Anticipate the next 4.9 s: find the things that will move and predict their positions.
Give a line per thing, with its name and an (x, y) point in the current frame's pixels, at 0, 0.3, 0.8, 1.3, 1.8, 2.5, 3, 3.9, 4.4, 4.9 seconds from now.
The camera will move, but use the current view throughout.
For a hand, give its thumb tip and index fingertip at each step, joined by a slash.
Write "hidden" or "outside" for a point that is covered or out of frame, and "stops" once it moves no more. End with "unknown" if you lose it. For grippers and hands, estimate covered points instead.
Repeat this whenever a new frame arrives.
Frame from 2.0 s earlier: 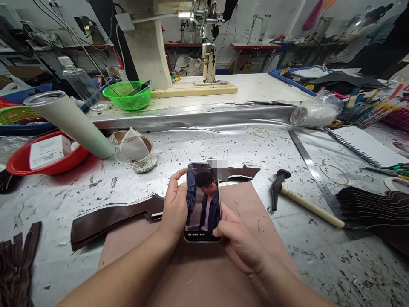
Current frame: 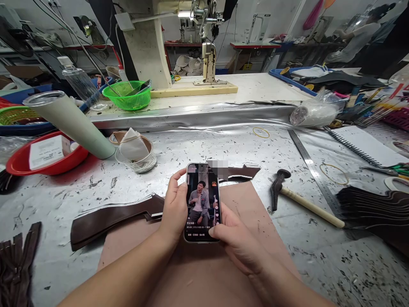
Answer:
right hand: (210, 233)/(198, 200) (212, 234)/(199, 202) (213, 235)/(199, 203) (211, 234)/(198, 201) (202, 231)/(198, 202) (202, 232)/(199, 205) (202, 232)/(199, 203) (201, 232)/(198, 203) (201, 232)/(197, 202) (212, 235)/(199, 202)

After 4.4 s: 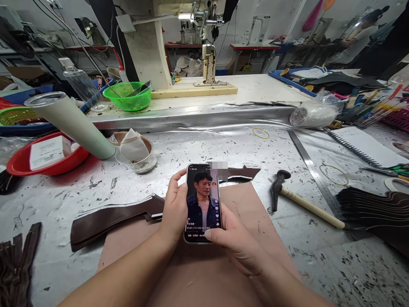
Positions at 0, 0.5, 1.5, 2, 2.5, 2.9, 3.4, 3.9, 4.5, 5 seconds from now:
right hand: (202, 233)/(198, 202) (212, 236)/(199, 202) (210, 234)/(198, 200) (215, 234)/(201, 207) (212, 234)/(199, 203) (216, 233)/(201, 202) (209, 213)/(200, 198) (206, 233)/(197, 201) (209, 234)/(196, 200) (215, 236)/(199, 204)

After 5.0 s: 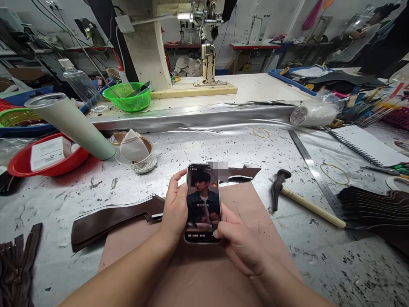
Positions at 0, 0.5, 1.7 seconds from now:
right hand: (215, 236)/(199, 204) (213, 236)/(199, 204) (214, 204)/(202, 193)

